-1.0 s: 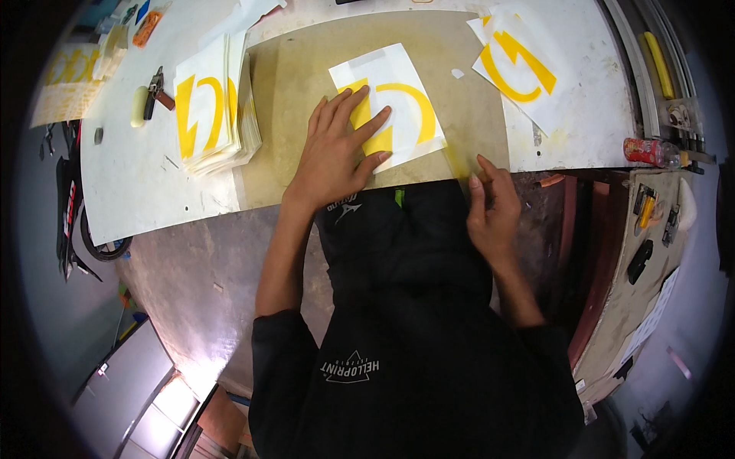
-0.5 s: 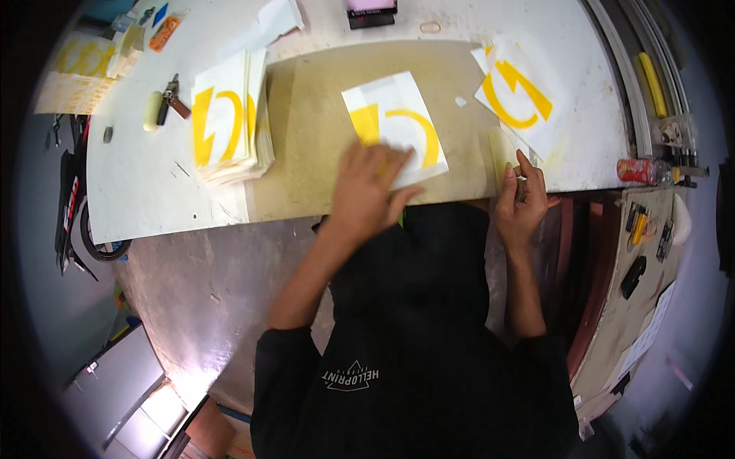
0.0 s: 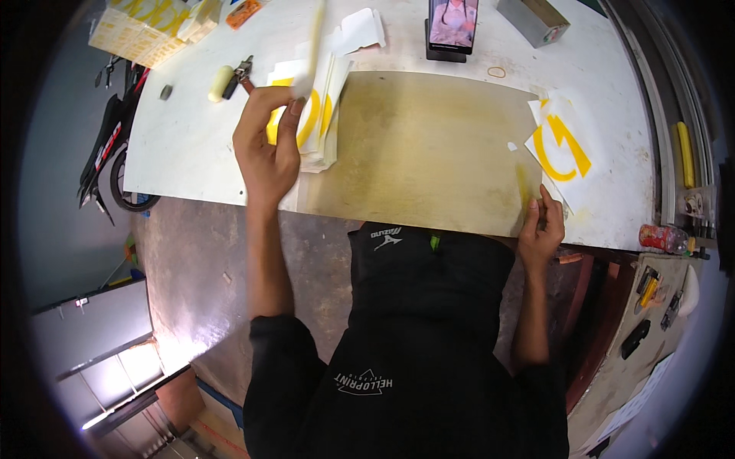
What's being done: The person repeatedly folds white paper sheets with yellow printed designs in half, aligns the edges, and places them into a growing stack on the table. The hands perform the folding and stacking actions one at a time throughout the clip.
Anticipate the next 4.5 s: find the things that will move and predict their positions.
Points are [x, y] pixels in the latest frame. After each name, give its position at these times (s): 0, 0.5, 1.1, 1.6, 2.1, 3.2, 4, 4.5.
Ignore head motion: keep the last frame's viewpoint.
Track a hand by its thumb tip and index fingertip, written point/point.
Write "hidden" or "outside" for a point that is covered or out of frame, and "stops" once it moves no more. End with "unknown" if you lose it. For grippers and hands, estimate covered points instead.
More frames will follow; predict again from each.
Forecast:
white paper sheet with yellow logo: [310, 57] [289, 107] stops
white paper sheet with yellow logo: [564, 147] [566, 144] [445, 184] [452, 205] [464, 214] [455, 168] stops
clear yellowish plastic strip: [526, 189] [551, 204] [551, 204] [551, 204] [551, 204] [537, 188] [512, 215] [512, 200]
left hand: [301, 109]/[304, 99] [276, 165]/[280, 138] [413, 174]/[423, 170] [386, 178]/[407, 185] [405, 182]/[421, 184] [447, 180]/[454, 149] [450, 185]/[456, 150] [460, 182]/[469, 145]
right hand: [535, 201]/[542, 185] [557, 180]/[568, 164] [470, 232]/[479, 210] [511, 198]/[508, 200] [493, 240]/[492, 218] [507, 212]/[518, 204] [509, 212]/[518, 202] [476, 233]/[494, 204]

